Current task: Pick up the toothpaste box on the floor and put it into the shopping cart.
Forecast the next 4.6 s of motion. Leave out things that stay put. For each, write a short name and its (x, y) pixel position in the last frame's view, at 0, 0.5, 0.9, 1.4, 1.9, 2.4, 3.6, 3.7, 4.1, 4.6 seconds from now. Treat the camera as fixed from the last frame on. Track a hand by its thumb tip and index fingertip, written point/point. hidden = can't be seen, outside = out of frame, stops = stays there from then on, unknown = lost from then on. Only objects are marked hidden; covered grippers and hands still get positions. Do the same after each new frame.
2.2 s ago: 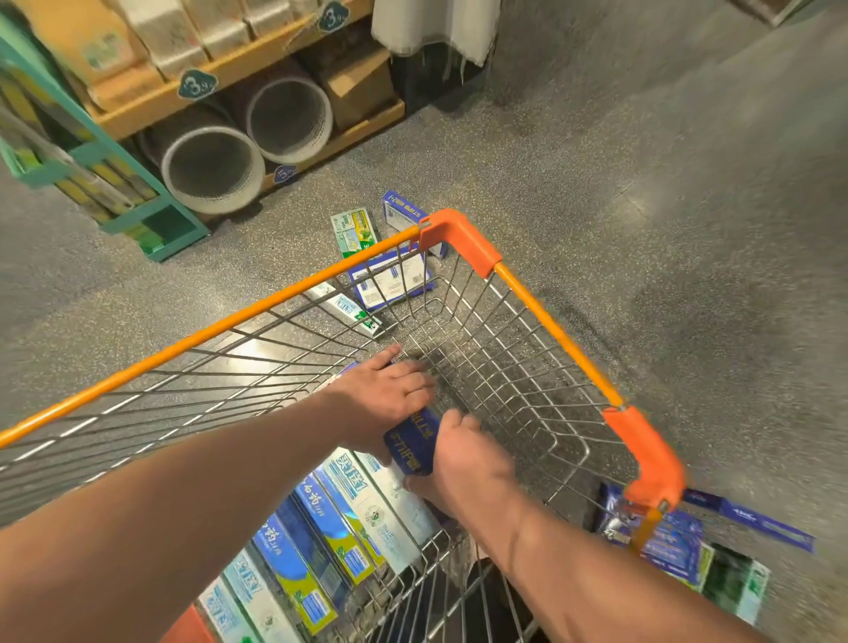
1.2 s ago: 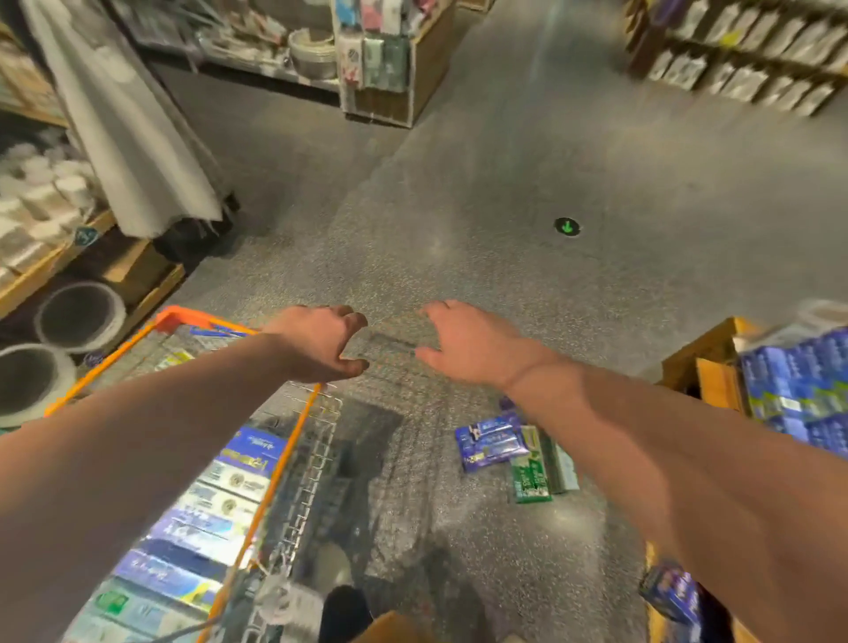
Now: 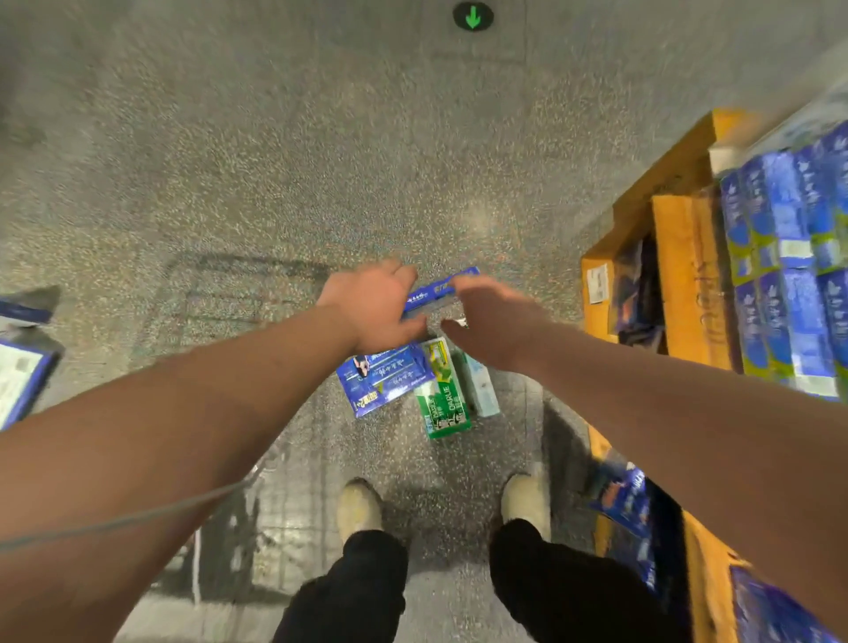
blue toothpaste box: (384, 378) (384, 378) (386, 374) (383, 365) (383, 351) (376, 339) (393, 328) (393, 328) (393, 328) (396, 349)
blue toothpaste box: (436, 290) (436, 290) (438, 294) (439, 290) (412, 306) (402, 306) (390, 308) (389, 309) (390, 309) (390, 327)
left hand: (425, 316)/(405, 278) (409, 349)/(395, 328) (425, 380)/(405, 348) (411, 390)/(404, 342) (410, 360)/(406, 336) (398, 339)/(397, 321) (394, 342)/(361, 313) (394, 342)/(361, 312) (395, 342)/(366, 312) (389, 361)/(360, 332)
right hand: (444, 320)/(453, 291) (428, 318)/(437, 303) (428, 316)/(430, 296) (446, 305)/(429, 281) (410, 316)/(400, 303) (402, 317)/(394, 296) (417, 339)/(400, 300) (413, 340)/(402, 303) (413, 338)/(402, 306) (421, 354)/(409, 321)

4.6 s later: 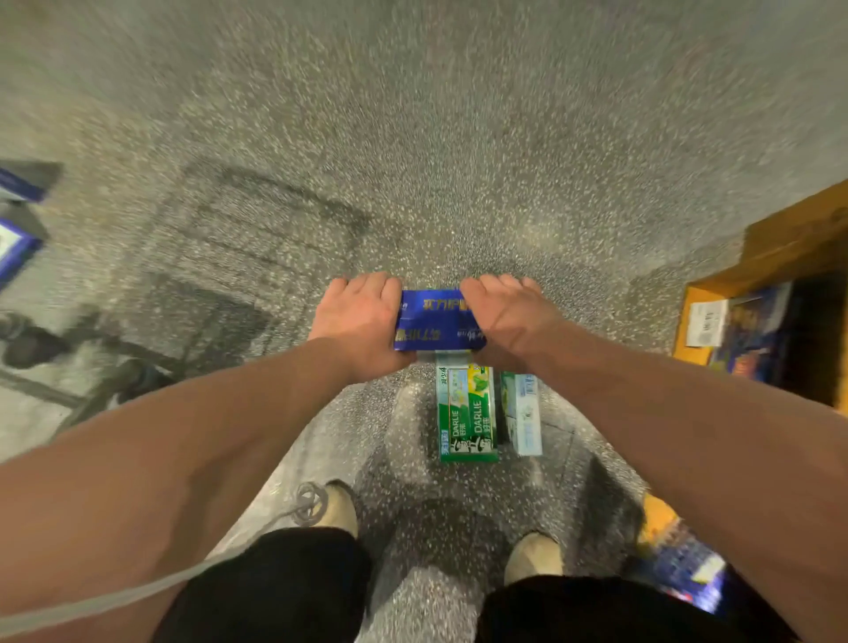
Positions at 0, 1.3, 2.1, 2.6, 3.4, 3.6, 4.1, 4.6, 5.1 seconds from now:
blue toothpaste box: (436, 337) hidden hidden outside outside outside outside outside hidden
blue toothpaste box: (435, 304) hidden outside outside outside outside outside outside hidden

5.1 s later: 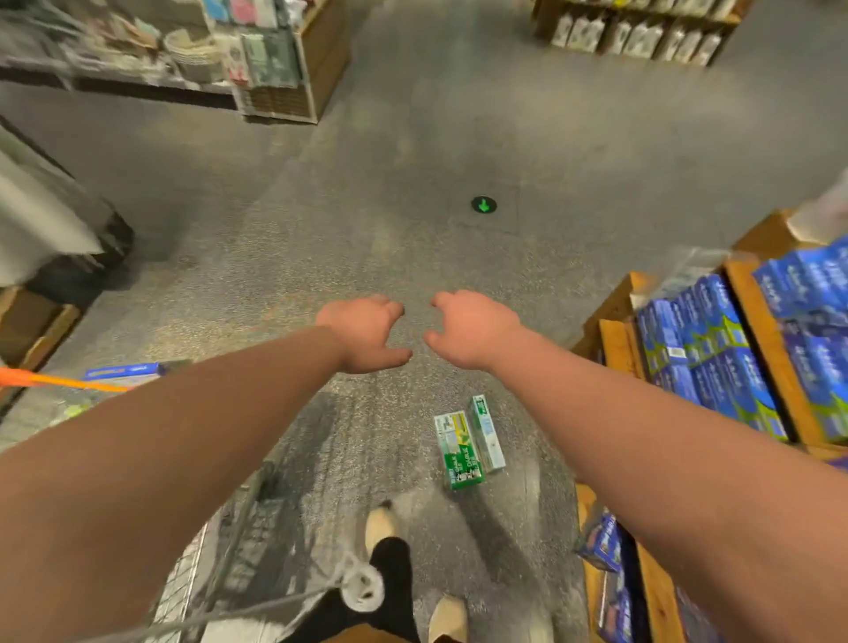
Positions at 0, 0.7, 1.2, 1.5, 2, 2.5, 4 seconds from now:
green Darlie toothpaste box: (458, 449) (458, 449) (458, 449) (461, 453) (457, 456) (469, 461) (469, 433)
left hand: (414, 350)/(399, 309) (475, 383)/(461, 367) (461, 431)/(454, 421) (458, 440)/(460, 427) (435, 445)/(465, 440) (456, 453)/(464, 442) (462, 434)/(469, 409)
right hand: (425, 332)/(435, 306) (496, 383)/(506, 365) (483, 419)/(495, 403) (472, 426)/(486, 407) (480, 433)/(488, 419) (479, 432)/(480, 420) (470, 444)/(477, 414)

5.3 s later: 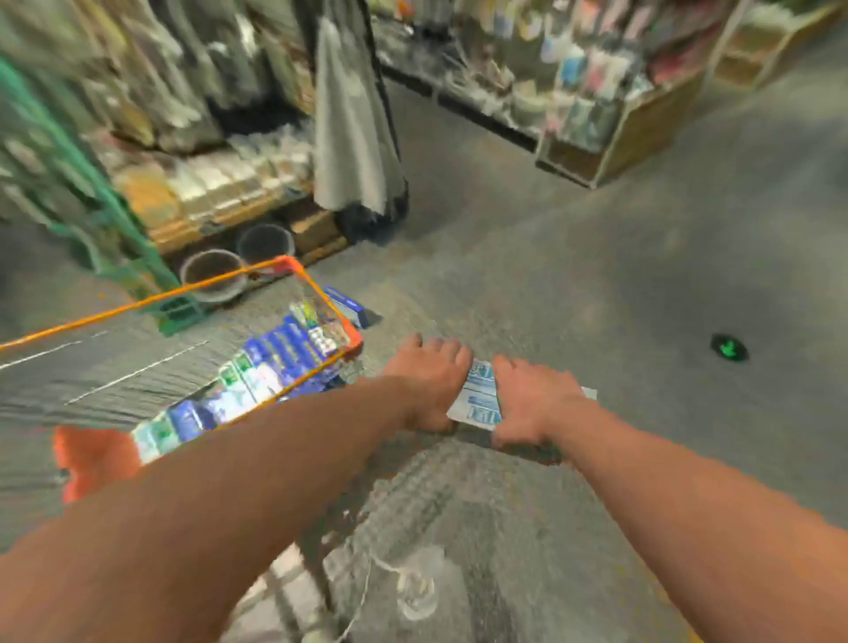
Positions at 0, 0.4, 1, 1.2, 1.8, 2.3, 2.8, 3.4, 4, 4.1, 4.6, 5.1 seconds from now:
green Darlie toothpaste box: (476, 411) (231, 325) (117, 319) (118, 347) (187, 400) (194, 404) (209, 414) (209, 413) (229, 411) stops
green Darlie toothpaste box: (485, 378) (247, 290) (131, 295) (133, 326) (201, 384) (208, 392) (223, 401) (223, 400) (221, 383) stops
left hand: (464, 422)/(460, 362) (224, 344)/(229, 270) (111, 335)/(115, 283) (105, 360)/(127, 310) (178, 388)/(210, 361) (190, 395)/(207, 376) (202, 398)/(225, 383) (197, 417)/(230, 381) (165, 377)/(179, 339) (160, 368)/(167, 334) (137, 360)/(139, 322) (302, 277)/(285, 255)
right hand: (487, 440)/(497, 383) (239, 355)/(265, 284) (127, 335)/(152, 287) (120, 361)/(149, 319) (165, 408)/(211, 380) (179, 414)/(216, 382) (194, 427)/(238, 395) (205, 421)/(238, 387) (172, 367)/(204, 338) (170, 355)/(199, 331) (153, 350)/(176, 325) (315, 253)/(320, 230)

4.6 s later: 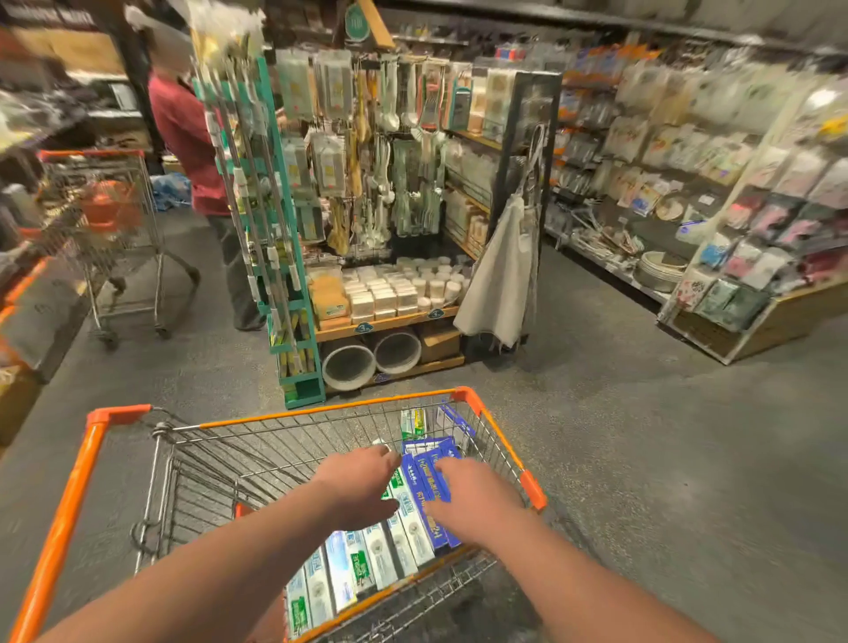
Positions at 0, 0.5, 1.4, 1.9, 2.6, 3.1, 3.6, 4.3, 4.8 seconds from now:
left hand: (401, 499)/(399, 455) (551, 452)/(528, 421) (553, 312)/(525, 312) (498, 291)/(474, 298) (460, 311)/(439, 328) (455, 353)/(440, 375) (453, 420)/(443, 435) (443, 428)/(432, 444) (438, 438)/(428, 447)
right hand: (429, 500)/(439, 473) (585, 440)/(575, 410) (577, 303)/(558, 287) (509, 283)/(485, 275) (457, 307)/(429, 308) (449, 353)/(424, 361) (451, 416)/(433, 424) (449, 420)/(436, 425) (451, 406)/(439, 416)

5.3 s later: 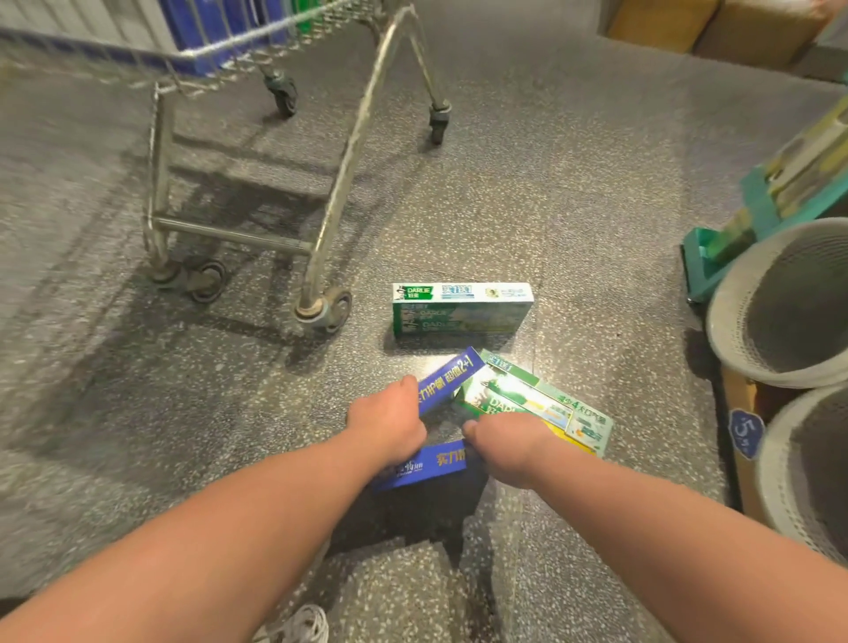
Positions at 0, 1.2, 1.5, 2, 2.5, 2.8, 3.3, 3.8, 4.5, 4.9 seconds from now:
blue toothpaste box with white back: (421, 392) (392, 420) (394, 426) (390, 428) (386, 423) (396, 405) outside hidden outside outside
blue toothpaste box: (440, 463) (401, 450) (400, 455) (395, 455) (392, 451) (400, 435) outside hidden outside outside
left hand: (407, 416)/(409, 398) (378, 473)/(368, 426) (379, 476)/(377, 424) (364, 474)/(367, 414) (362, 466)/(358, 412) (362, 434)/(363, 388) unknown
right hand: (480, 448)/(477, 442) (418, 453)/(413, 400) (421, 458)/(409, 401) (412, 468)/(396, 395) (396, 456)/(404, 405) (411, 439)/(416, 381) unknown

